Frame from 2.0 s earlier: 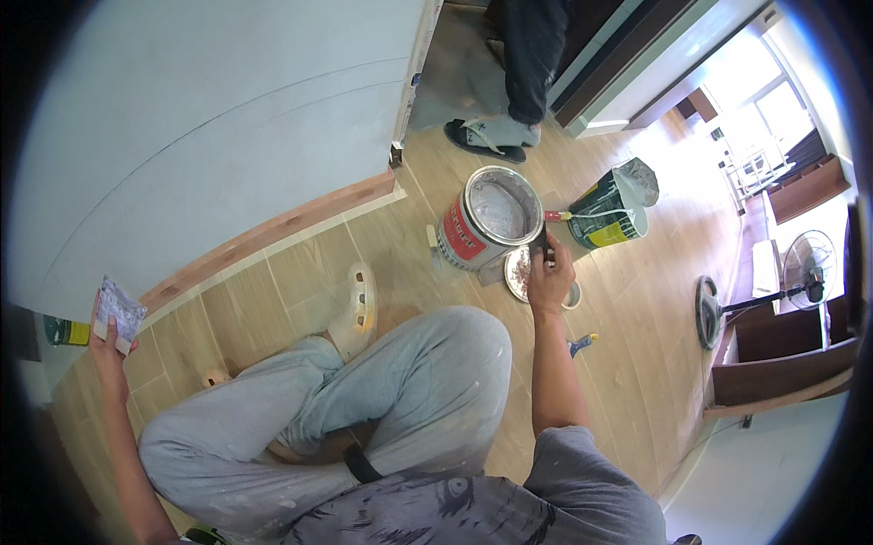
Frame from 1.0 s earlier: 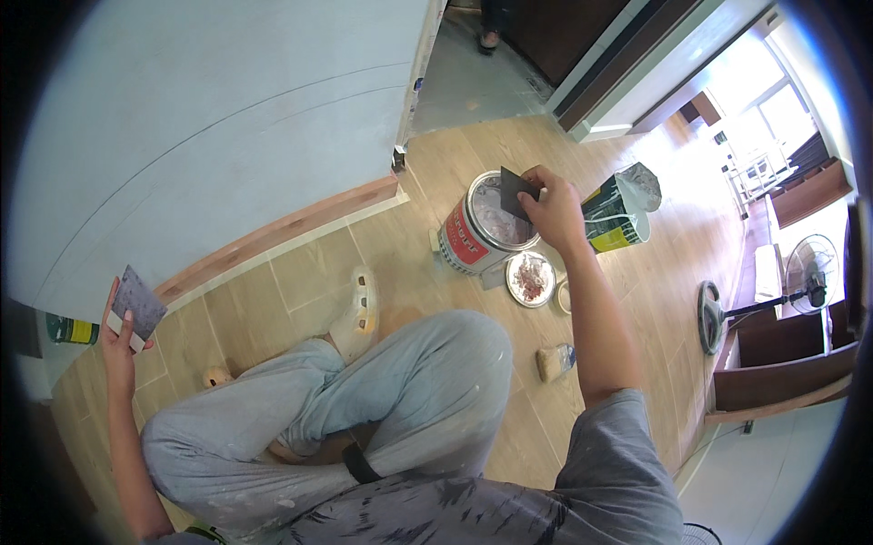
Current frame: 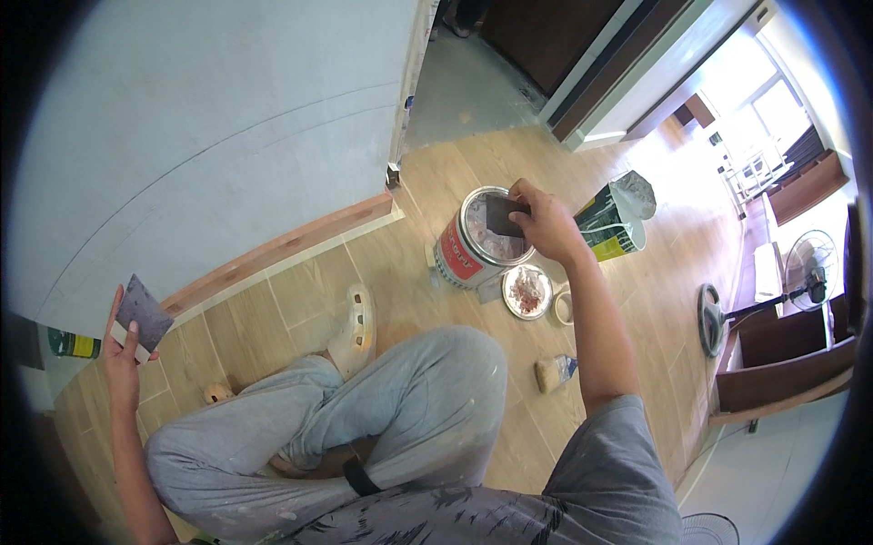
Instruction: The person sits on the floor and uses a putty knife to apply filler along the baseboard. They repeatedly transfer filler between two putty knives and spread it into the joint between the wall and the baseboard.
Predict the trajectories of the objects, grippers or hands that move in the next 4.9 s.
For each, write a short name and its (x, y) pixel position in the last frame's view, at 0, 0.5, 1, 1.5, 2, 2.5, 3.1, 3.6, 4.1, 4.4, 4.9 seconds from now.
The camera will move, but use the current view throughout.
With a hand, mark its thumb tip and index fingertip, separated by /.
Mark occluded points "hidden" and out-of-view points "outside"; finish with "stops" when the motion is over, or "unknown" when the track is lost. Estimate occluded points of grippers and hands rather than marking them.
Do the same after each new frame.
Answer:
mottled steel putty knife with cream grip: (140, 317) (379, 280) (382, 319) (377, 350) (233, 338) (215, 369) (224, 367) (225, 367) (221, 368) (272, 364) (320, 376)
dark steel putty knife with cream grip: (507, 217) (574, 195) (474, 322) (484, 358) (586, 300) (551, 305) (545, 305) (542, 304) (549, 300) (558, 301) (383, 351)
left hand: (133, 320)/(124, 291) (348, 270)/(363, 251) (346, 303)/(369, 294) (341, 327)/(366, 315) (212, 320)/(233, 320) (193, 356)/(214, 360) (202, 351)/(225, 358) (205, 351)/(225, 361) (202, 353)/(224, 354) (248, 348)/(268, 341) (293, 360)/(319, 351)
right hand: (517, 216)/(516, 199) (592, 206)/(596, 189) (507, 329)/(492, 345) (513, 359)/(501, 373) (592, 299)/(597, 291) (547, 317)/(543, 310) (543, 315)/(537, 307) (540, 314)/(532, 302) (543, 314)/(537, 303) (561, 309)/(557, 294) (413, 389)/(366, 376)

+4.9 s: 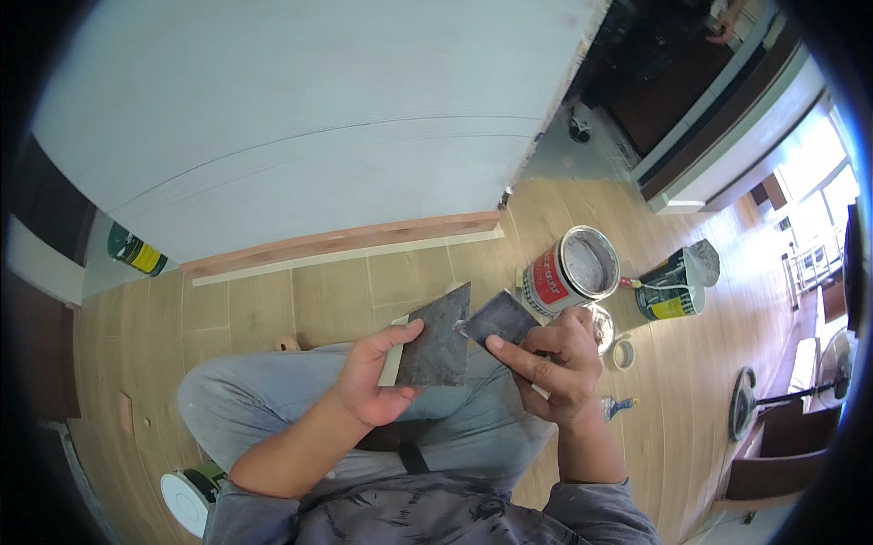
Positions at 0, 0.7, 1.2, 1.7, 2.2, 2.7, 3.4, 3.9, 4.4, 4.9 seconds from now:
mottled steel putty knife with cream grip: (431, 342) (332, 344) (330, 362) (340, 363) (359, 397) (329, 388) (281, 358) (325, 372) (338, 390) (329, 377)
dark steel putty knife with cream grip: (506, 327) (448, 314) (407, 319) (412, 332) (425, 384) (385, 391) (463, 361) (416, 369) (417, 356) (401, 395)
left hand: (411, 322)/(436, 320) (314, 340)/(323, 302) (314, 354)/(325, 318) (327, 355)/(337, 322) (340, 381)/(354, 358) (306, 380)/(326, 370) (260, 360)/(260, 336) (320, 385)/(321, 356) (335, 400)/(337, 372) (311, 371)/(329, 335)
right hand: (514, 368)/(495, 340) (475, 372)/(431, 352) (441, 373)/(389, 355) (448, 371)/(388, 361) (456, 424)/(410, 407) (409, 420)/(371, 403) (477, 371)/(471, 324) (431, 364)/(418, 338) (440, 351)/(428, 326) (419, 408)/(382, 414)

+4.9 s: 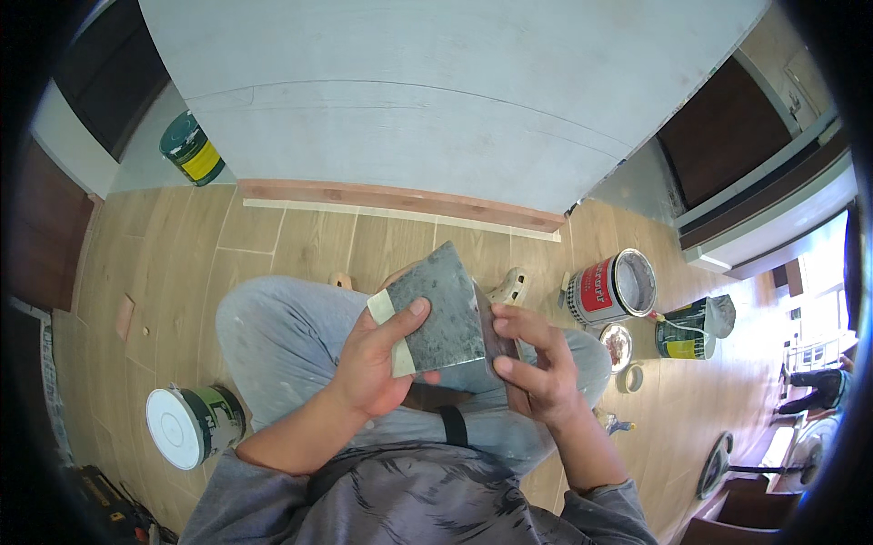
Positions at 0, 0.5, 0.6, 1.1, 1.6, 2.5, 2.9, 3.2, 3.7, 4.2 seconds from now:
mottled steel putty knife with cream grip: (430, 312) (420, 313) (439, 332) (404, 341) (413, 336) (432, 339) (436, 351) (439, 349) (451, 339) (446, 333)
dark steel putty knife with cream grip: (496, 343) (573, 293) (574, 294) (518, 354) (536, 344) (524, 328) (524, 349) (525, 345) (548, 311) (541, 322)
left hand: (421, 300)/(434, 274) (403, 300)/(428, 287) (425, 315)/(452, 305) (388, 312)/(418, 310) (405, 316)/(418, 291) (437, 329)/(443, 300) (443, 342)/(451, 314) (442, 335)/(449, 308) (450, 326)/(457, 296) (453, 326)/(456, 295)
right hand: (499, 363)/(487, 354) (618, 301)/(589, 270) (606, 294)/(575, 272) (543, 358)/(500, 334) (539, 367)/(517, 322) (534, 379)/(509, 353) (528, 395)/(504, 370) (530, 404)/(511, 378) (543, 361)/(529, 333) (543, 373)/(524, 354)

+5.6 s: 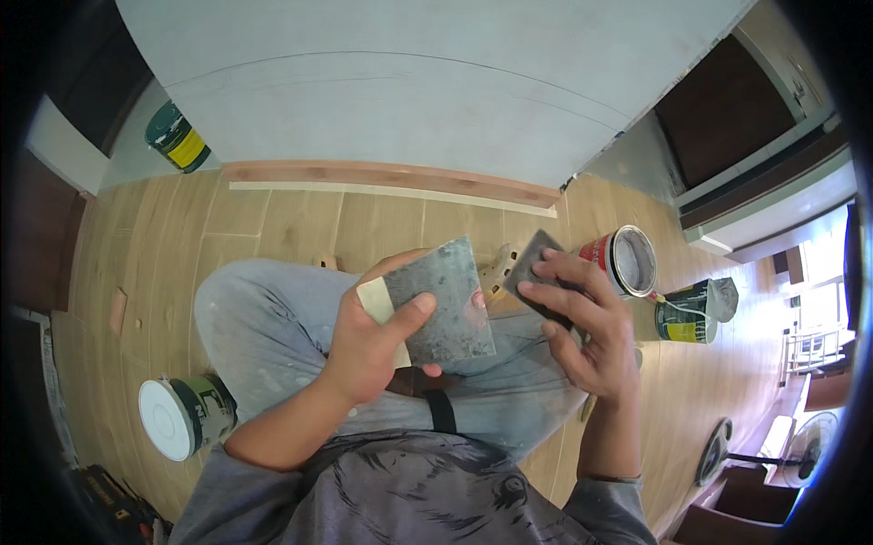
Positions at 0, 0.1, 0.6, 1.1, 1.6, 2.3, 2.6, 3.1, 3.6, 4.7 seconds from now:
mottled steel putty knife with cream grip: (428, 308) (433, 306) (439, 277) (436, 283) (438, 286) (430, 286) (426, 289) (426, 273) (471, 270) (435, 265)
dark steel putty knife with cream grip: (546, 279) (523, 284) (524, 306) (555, 266) (546, 276) (544, 313) (544, 285) (540, 312) (545, 302) (544, 287)
left hand: (432, 296)/(437, 259) (439, 304)/(440, 263) (422, 258)/(435, 237) (442, 279)/(436, 233) (436, 279)/(426, 235) (412, 267)/(437, 258) (416, 279)/(423, 241) (421, 268)/(412, 226) (449, 257)/(457, 241) (434, 260)/(431, 231)
right hand: (540, 336)/(519, 296) (531, 347)/(509, 314) (552, 375)/(532, 322) (557, 335)/(533, 304) (531, 356)/(520, 320) (535, 379)/(530, 332) (533, 328)/(518, 293) (528, 355)/(520, 337) (553, 341)/(546, 301) (539, 354)/(520, 327)

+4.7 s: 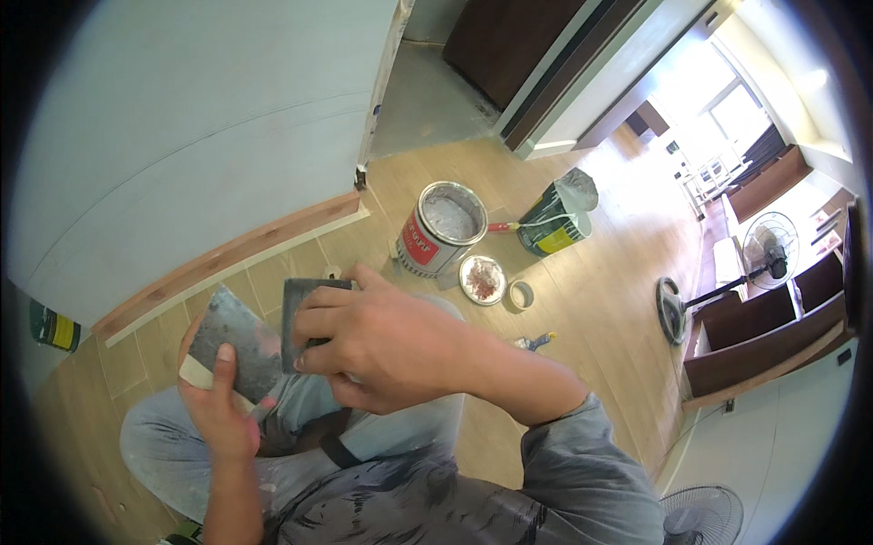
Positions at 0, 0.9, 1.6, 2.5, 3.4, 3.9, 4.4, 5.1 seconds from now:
mottled steel putty knife with cream grip: (233, 349) (259, 358) (230, 405) (230, 318) (141, 347) (87, 414) (94, 417) (93, 420)
dark steel putty knife with cream grip: (314, 322) (331, 320) (317, 331) (351, 282) (376, 188) (372, 221) (353, 218) (356, 221)
left hand: (225, 348)/(220, 321) (259, 355)/(249, 321) (219, 406)/(209, 359) (224, 300)/(231, 275) (128, 335)/(130, 321) (79, 409)/(78, 407) (85, 413)/(86, 411) (84, 416)/(86, 415)
right hand: (346, 381)/(313, 368) (367, 361)/(335, 348) (347, 361)/(307, 339) (359, 284)/(327, 282) (376, 203)/(366, 202) (369, 223)/(368, 229) (341, 230)/(356, 215) (347, 231)/(359, 215)

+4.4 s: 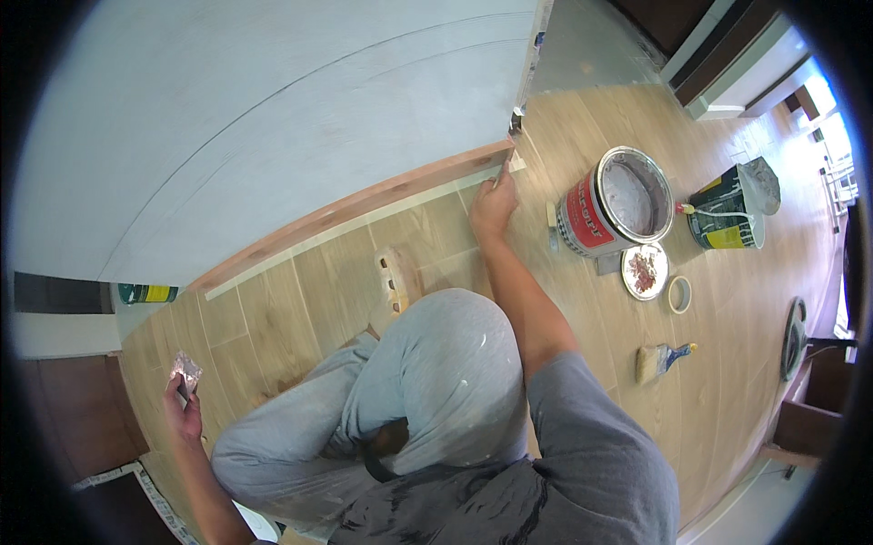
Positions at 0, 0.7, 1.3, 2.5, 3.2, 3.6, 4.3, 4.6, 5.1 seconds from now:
mottled steel putty knife with cream grip: (186, 376) (184, 380) (176, 372) outside (168, 522) (164, 481) (175, 482) (187, 494) (184, 491)
dark steel putty knife with cream grip: (503, 168) (507, 172) (446, 186) (200, 544) (187, 485) (260, 325) (502, 171) (491, 173) (442, 188)
left hand: (176, 375)/(178, 371) (175, 378)/(177, 375) (168, 370)/(170, 365) outside/(181, 535) (168, 524)/(146, 500) (159, 489)/(152, 480) (168, 486)/(173, 484) (179, 497)/(183, 493) (177, 493)/(181, 492)
right hand: (488, 181)/(507, 163) (496, 185)/(511, 165) (439, 206)/(450, 184) (208, 538)/outside (204, 474)/(175, 495) (296, 329)/(238, 316) (492, 184)/(507, 173) (478, 182)/(498, 163) (427, 199)/(455, 179)

